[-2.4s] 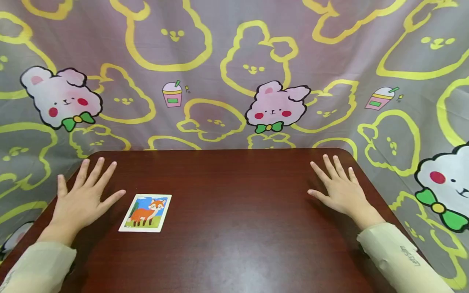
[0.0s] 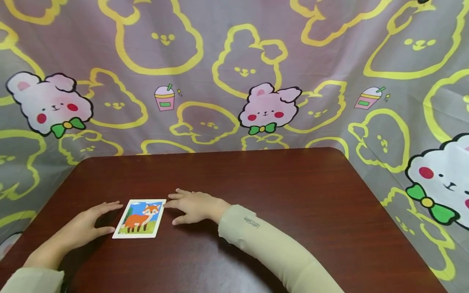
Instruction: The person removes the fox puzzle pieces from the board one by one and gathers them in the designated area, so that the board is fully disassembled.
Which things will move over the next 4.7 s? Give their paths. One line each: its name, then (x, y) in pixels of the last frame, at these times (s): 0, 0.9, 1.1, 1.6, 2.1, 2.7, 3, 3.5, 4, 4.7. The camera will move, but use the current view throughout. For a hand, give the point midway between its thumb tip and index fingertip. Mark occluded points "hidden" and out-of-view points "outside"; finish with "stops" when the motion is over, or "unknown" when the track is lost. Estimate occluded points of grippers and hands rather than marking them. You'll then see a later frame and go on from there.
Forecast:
wooden fox puzzle board: (140, 218) (146, 218) (150, 216) (162, 213) (172, 209) (183, 207) (191, 205) (202, 202) (213, 203) (226, 208)
puzzle piece with cloud and treetop: (134, 207) (138, 208) (142, 207) (152, 205) (162, 201) (173, 199) (180, 197) (191, 194) (203, 194) (215, 199)
puzzle piece with sky and fox ear: (144, 207) (149, 207) (153, 205) (163, 203) (173, 199) (183, 198) (190, 195) (201, 193) (212, 193) (225, 198)
puzzle piece with orange fox head: (155, 207) (160, 206) (164, 203) (173, 201) (183, 198) (192, 196) (200, 194) (211, 193) (222, 193) (234, 197)
left hand: (118, 219) (129, 220) (134, 220) (146, 216) (155, 214) (167, 210) (174, 208) (185, 204) (196, 204) (208, 209)
right hand: (166, 215) (166, 219) (170, 218) (182, 216) (190, 213) (201, 211) (207, 209) (219, 208) (230, 208) (243, 214)

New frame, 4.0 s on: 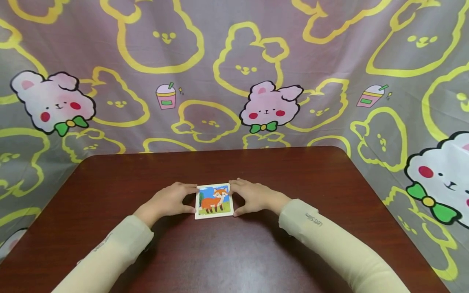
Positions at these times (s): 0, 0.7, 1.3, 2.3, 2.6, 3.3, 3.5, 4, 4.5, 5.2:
wooden fox puzzle board: (214, 201) (227, 206) (231, 212) (232, 216) stops
puzzle piece with cloud and treetop: (204, 192) (216, 197) (220, 203) stops
puzzle piece with sky and fox ear: (213, 191) (226, 196) (230, 202) (230, 205) hidden hidden hidden hidden hidden hidden
puzzle piece with orange fox head: (223, 191) (235, 195) (240, 201) stops
left hand: (197, 202) (209, 207) (214, 213) (215, 210) (217, 213) stops
right hand: (231, 207) (243, 213) (248, 220) (235, 207) (224, 208) (221, 208) stops

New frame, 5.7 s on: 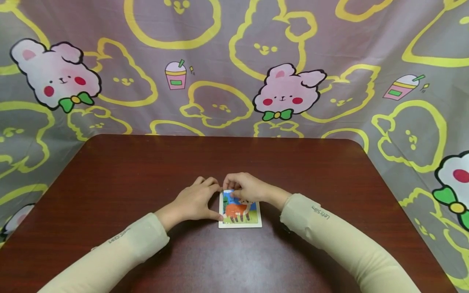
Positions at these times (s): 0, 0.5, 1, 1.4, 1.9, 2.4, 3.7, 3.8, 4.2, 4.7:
puzzle piece with cloud and treetop: (229, 196) (231, 192) (239, 191) (249, 189) (263, 185) (271, 179) stops
right hand: (226, 194) (229, 190) (238, 188) (247, 186) (262, 181) (271, 177) (267, 174) (262, 175) (244, 186) (235, 198)

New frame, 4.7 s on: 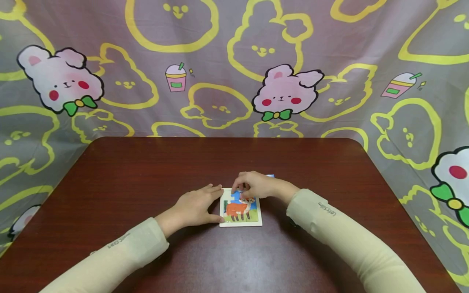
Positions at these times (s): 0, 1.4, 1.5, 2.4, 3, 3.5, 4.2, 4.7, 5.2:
puzzle piece with sky and fox ear: (238, 196) (238, 196) (238, 196) (238, 196) (237, 195) (237, 194) (241, 192) (251, 191) (266, 187)
right hand: (235, 197) (236, 198) (236, 198) (234, 200) (235, 200) (234, 197) (238, 192) (249, 190) (263, 186)

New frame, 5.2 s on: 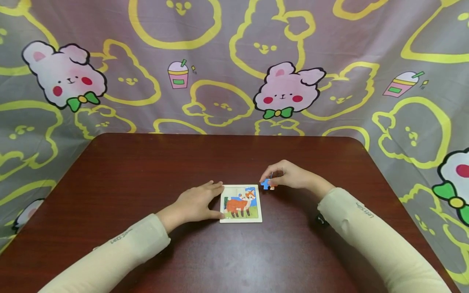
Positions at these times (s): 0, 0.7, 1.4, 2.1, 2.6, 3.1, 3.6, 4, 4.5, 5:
puzzle piece with sky and fox ear: (267, 184) (283, 176) stops
right hand: (263, 183) (281, 174) (282, 175) (283, 173) (272, 175) (251, 189) (246, 197) stops

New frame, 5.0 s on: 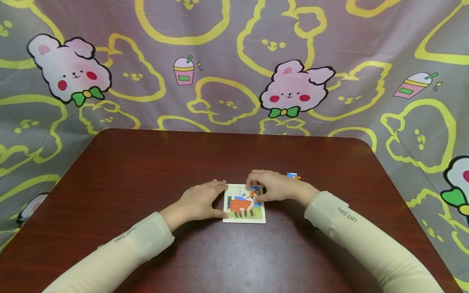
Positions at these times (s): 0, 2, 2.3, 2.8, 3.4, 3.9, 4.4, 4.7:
puzzle piece with orange fox head: (254, 191) (275, 179) (282, 180) (296, 178) (306, 176) stops
right hand: (250, 197) (272, 183) (278, 182) (293, 180) (304, 177) (306, 178) (306, 179) (301, 178)

